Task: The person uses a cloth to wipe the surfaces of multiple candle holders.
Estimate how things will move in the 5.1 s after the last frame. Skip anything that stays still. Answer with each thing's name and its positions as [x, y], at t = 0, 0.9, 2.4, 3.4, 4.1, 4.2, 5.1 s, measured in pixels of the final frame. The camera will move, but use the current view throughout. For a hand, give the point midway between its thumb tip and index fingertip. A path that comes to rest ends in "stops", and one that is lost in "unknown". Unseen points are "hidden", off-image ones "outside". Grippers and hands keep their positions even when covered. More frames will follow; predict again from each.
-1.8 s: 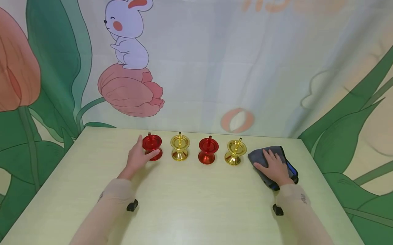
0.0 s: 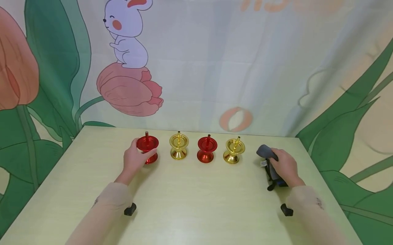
red metal candle holder: [148, 148] [158, 151] [187, 174] [191, 180] stops
dark gray cleaning cloth: [273, 167] [270, 162] [223, 177] [214, 191] [214, 200] [214, 199] [211, 195]
left hand: [152, 142] [163, 146] [189, 170] [193, 173] [195, 175] stops
right hand: [265, 151] [263, 145] [219, 151] [201, 166] [202, 173] [202, 175] [198, 178]

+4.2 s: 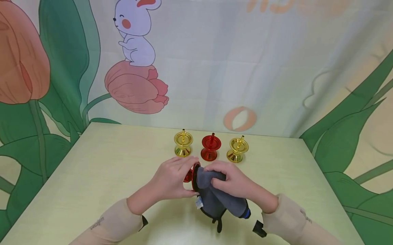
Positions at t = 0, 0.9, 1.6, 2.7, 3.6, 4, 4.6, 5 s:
red metal candle holder: [192, 176] [192, 176] [194, 177] [186, 162] [188, 165] [193, 170] stops
dark gray cleaning cloth: [219, 194] [215, 191] [218, 193] [214, 183] [216, 184] [216, 184] [217, 184] [216, 181]
left hand: [199, 173] [199, 173] [203, 174] [201, 164] stops
right hand: [206, 172] [202, 175] [204, 174] [203, 162] [203, 161] [203, 163] [204, 163] [205, 157]

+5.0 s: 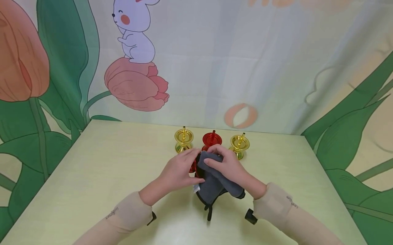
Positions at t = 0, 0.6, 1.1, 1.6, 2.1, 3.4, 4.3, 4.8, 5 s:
red metal candle holder: [195, 166] [191, 162] [195, 163] [196, 167] [197, 174] [201, 165] [197, 163] [198, 171] [199, 165]
dark gray cleaning cloth: [216, 179] [219, 170] [216, 180] [218, 180] [219, 182] [220, 180] stops
right hand: [205, 154] [214, 145] [206, 154] [207, 154] [207, 157] [212, 152] [210, 151] [208, 154] [211, 150]

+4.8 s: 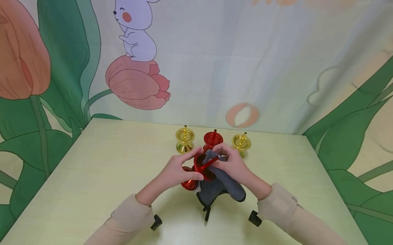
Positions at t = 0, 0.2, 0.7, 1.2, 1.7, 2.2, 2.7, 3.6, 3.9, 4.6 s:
red metal candle holder: [200, 171] [201, 164] [201, 164] [202, 164] [202, 164] [200, 172] [191, 160] [192, 158] [192, 159] [197, 165]
dark gray cleaning cloth: [220, 181] [220, 178] [220, 179] [221, 177] [221, 178] [222, 168] [215, 164] [209, 175] [210, 175] [214, 178]
left hand: [203, 157] [202, 155] [207, 160] [205, 156] [208, 160] [203, 158] [190, 145] [190, 145] [190, 147] [196, 151]
right hand: [210, 154] [213, 150] [212, 152] [213, 150] [212, 152] [216, 147] [217, 148] [207, 157] [207, 158] [208, 153]

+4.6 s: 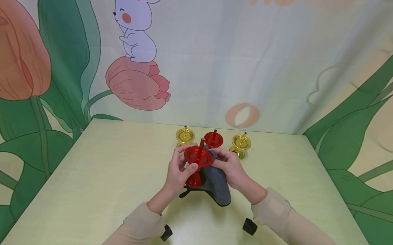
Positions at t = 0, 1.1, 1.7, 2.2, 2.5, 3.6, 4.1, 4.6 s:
red metal candle holder: [197, 165] [198, 162] [202, 168] [204, 169] [204, 167] [203, 166] [199, 177] [171, 141]
dark gray cleaning cloth: [214, 178] [215, 178] [221, 182] [221, 181] [221, 180] [221, 179] [221, 184] [225, 178]
left hand: [196, 151] [196, 149] [201, 152] [201, 154] [198, 150] [204, 159] [200, 164] [174, 135]
right hand: [208, 154] [210, 154] [212, 157] [213, 158] [213, 156] [213, 157] [212, 162] [226, 157]

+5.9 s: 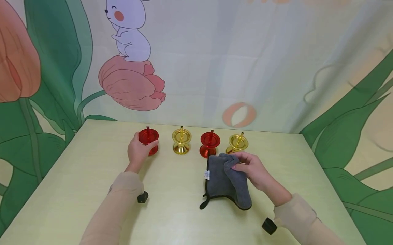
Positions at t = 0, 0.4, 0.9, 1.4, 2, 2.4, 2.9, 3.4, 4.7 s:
gold metal candle holder: [181, 140] [181, 140] [181, 140] [181, 140] [183, 140] [184, 142] [184, 151] [193, 160] [203, 167]
dark gray cleaning cloth: [227, 180] [226, 180] [226, 179] [227, 179] [227, 179] [227, 179] [228, 177] [225, 167] [220, 173]
left hand: [153, 135] [149, 134] [171, 123] [181, 133] [183, 134] [185, 136] [186, 144] [194, 155] [206, 160]
right hand: [227, 159] [227, 159] [227, 158] [228, 159] [228, 159] [228, 158] [229, 155] [230, 147] [216, 151]

